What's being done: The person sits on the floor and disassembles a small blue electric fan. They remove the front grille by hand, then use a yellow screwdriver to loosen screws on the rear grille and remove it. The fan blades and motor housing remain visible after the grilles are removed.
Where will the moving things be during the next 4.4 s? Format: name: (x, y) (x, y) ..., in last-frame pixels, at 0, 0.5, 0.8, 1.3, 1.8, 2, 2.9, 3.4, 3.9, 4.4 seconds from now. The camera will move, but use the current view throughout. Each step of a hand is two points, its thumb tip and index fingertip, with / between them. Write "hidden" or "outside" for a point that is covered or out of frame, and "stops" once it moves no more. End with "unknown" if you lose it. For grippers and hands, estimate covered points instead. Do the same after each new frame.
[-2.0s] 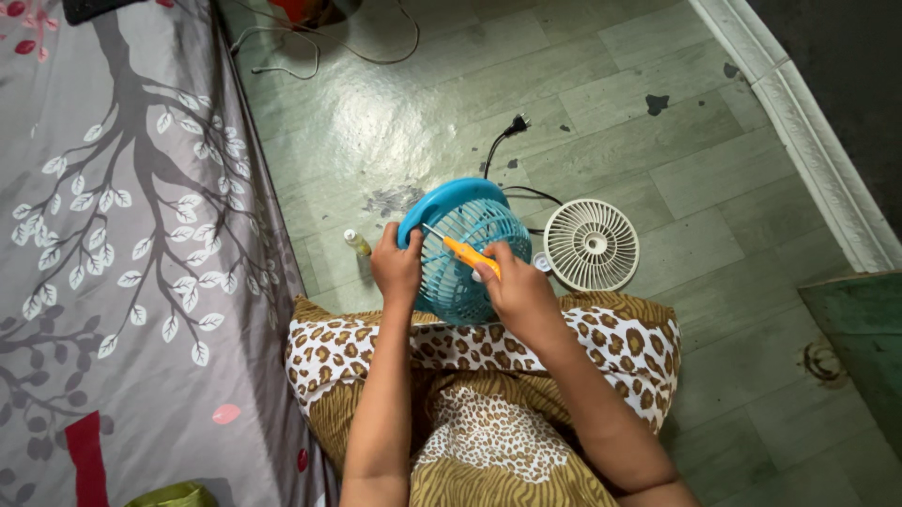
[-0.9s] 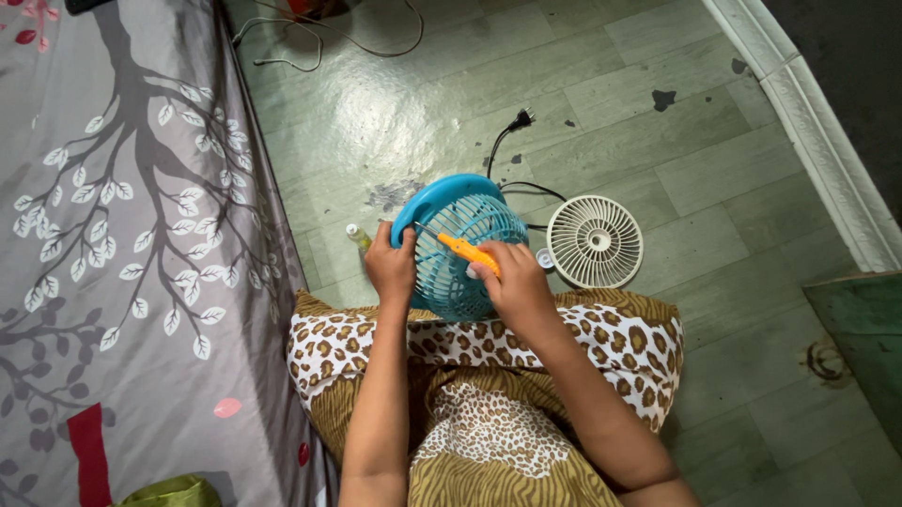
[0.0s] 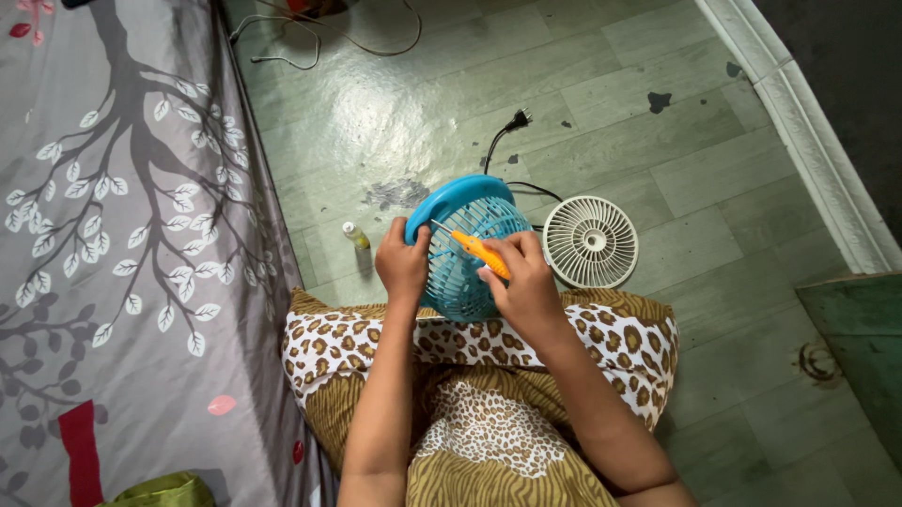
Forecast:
yellow screwdriver: (474, 246) (473, 250) (476, 250) (479, 249) (479, 249) (490, 233) (452, 187) (459, 182) (527, 172) (581, 239)
right hand: (482, 270)/(486, 242) (475, 271)/(483, 242) (483, 269)/(487, 245) (485, 267)/(483, 246) (490, 273)/(486, 244) (497, 256)/(502, 230) (441, 224)/(448, 215) (444, 228)/(453, 222) (496, 221)/(503, 215) (557, 266)/(563, 264)

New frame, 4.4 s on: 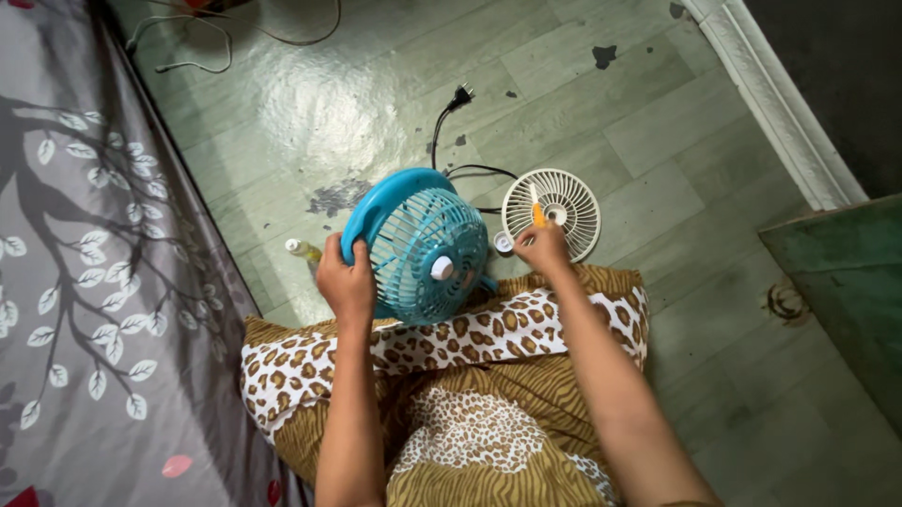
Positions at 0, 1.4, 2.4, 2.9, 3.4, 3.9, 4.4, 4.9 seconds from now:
small blue electric fan: (419, 246) (416, 244) (409, 251) (411, 252) (410, 258) (398, 278) (393, 289) (391, 283)
yellow screwdriver: (537, 213) (542, 213) (546, 217) (551, 213) (501, 201) (481, 223) (452, 256) (416, 272)
left hand: (358, 239)/(351, 238) (355, 237)/(346, 236) (347, 248)/(341, 248) (351, 245)/(343, 244) (353, 242)/(340, 243) (358, 253)/(336, 242) (362, 248)/(330, 262) (352, 240)/(327, 258)
right hand: (517, 245)/(522, 242) (521, 234)/(522, 230) (523, 253)/(537, 233) (531, 240)/(535, 214) (483, 229)/(477, 214) (462, 258)/(466, 239) (464, 280)/(467, 246) (434, 295)/(429, 271)

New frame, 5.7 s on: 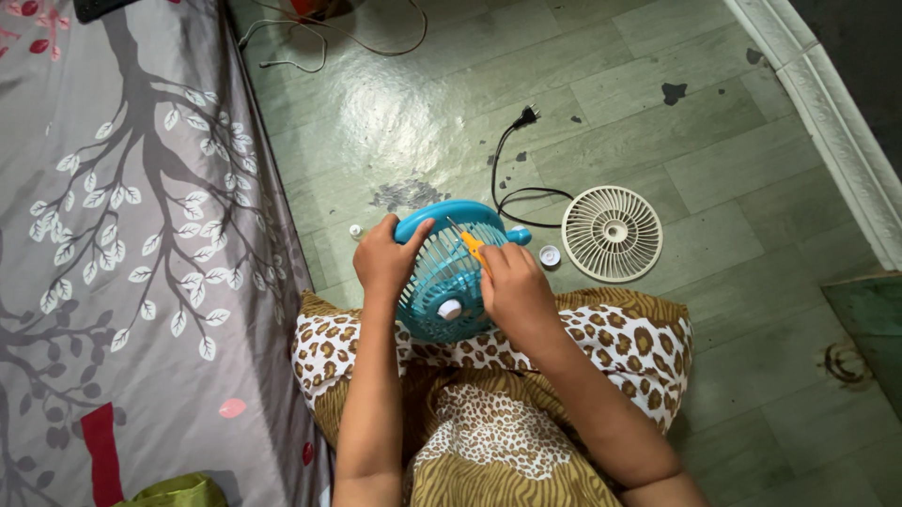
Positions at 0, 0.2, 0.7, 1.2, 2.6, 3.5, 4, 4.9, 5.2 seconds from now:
left hand: (431, 222)/(401, 241) (432, 221)/(401, 241) (433, 222)/(402, 241) (436, 220)/(405, 234) (414, 225)/(397, 245) (418, 230)/(400, 251) (420, 223)/(398, 242) (427, 223)/(405, 233) (426, 227)/(410, 225)

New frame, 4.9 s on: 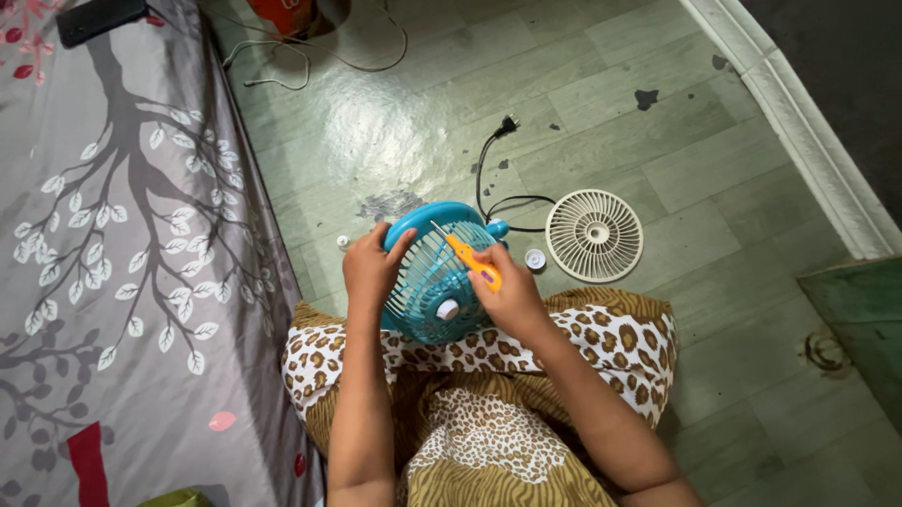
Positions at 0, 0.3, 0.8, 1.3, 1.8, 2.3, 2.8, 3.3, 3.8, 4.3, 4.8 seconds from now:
yellow screwdriver: (464, 252) (460, 253) (449, 269) (457, 256) (460, 255) (464, 251) stops
left hand: (414, 232)/(393, 243) (414, 235)/(398, 234) (427, 225)/(414, 214) (422, 220)/(411, 210) (420, 226)/(410, 209) (424, 225)/(414, 205) stops
right hand: (471, 274)/(478, 259) (478, 284)/(466, 272) (453, 294)/(455, 274) (478, 276)/(476, 271) (479, 283)/(481, 254) (484, 284)/(476, 262) (493, 279)/(486, 259) (488, 284)/(475, 263) (484, 288)/(489, 259) (491, 282)/(485, 258) (486, 282)/(482, 249)

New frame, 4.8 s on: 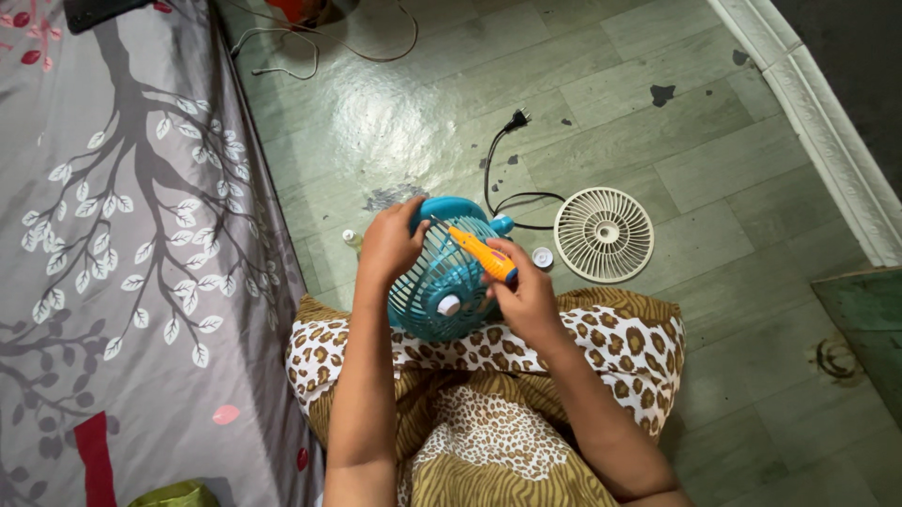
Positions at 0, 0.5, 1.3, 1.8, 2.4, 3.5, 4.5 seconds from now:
left hand: (428, 222)/(423, 197) (424, 222)/(422, 199) (424, 217)/(417, 198) (423, 218)/(415, 201) (417, 216)/(409, 199) (412, 216)/(405, 201) (411, 218)/(403, 205)
right hand: (491, 279)/(488, 245) (484, 277)/(492, 243) (493, 286)/(470, 260) (485, 273)/(490, 243) (479, 276)/(472, 252) (482, 282)/(474, 260) (478, 277)/(474, 266)

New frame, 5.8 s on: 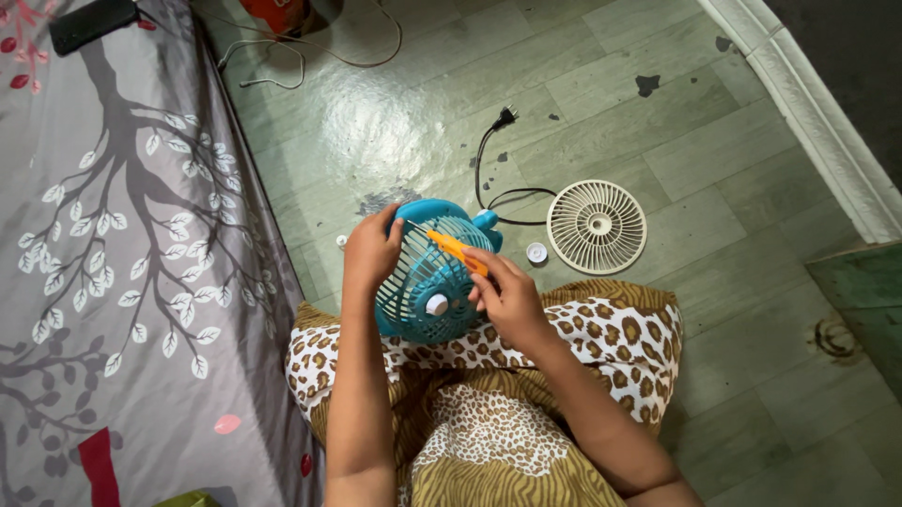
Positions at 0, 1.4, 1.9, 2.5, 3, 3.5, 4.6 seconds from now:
yellow screwdriver: (451, 246) (471, 248) (478, 255) stops
left hand: (400, 220)/(397, 205) (423, 221)/(416, 200) (433, 224)/(428, 202) (435, 219)/(426, 202) (421, 213)/(419, 202) stops
right hand: (476, 281)/(465, 255) (486, 270)/(479, 254) (485, 267)/(488, 239) (478, 284)/(482, 247) (492, 280)/(501, 244) (487, 278)/(496, 255) (497, 281)/(498, 264)

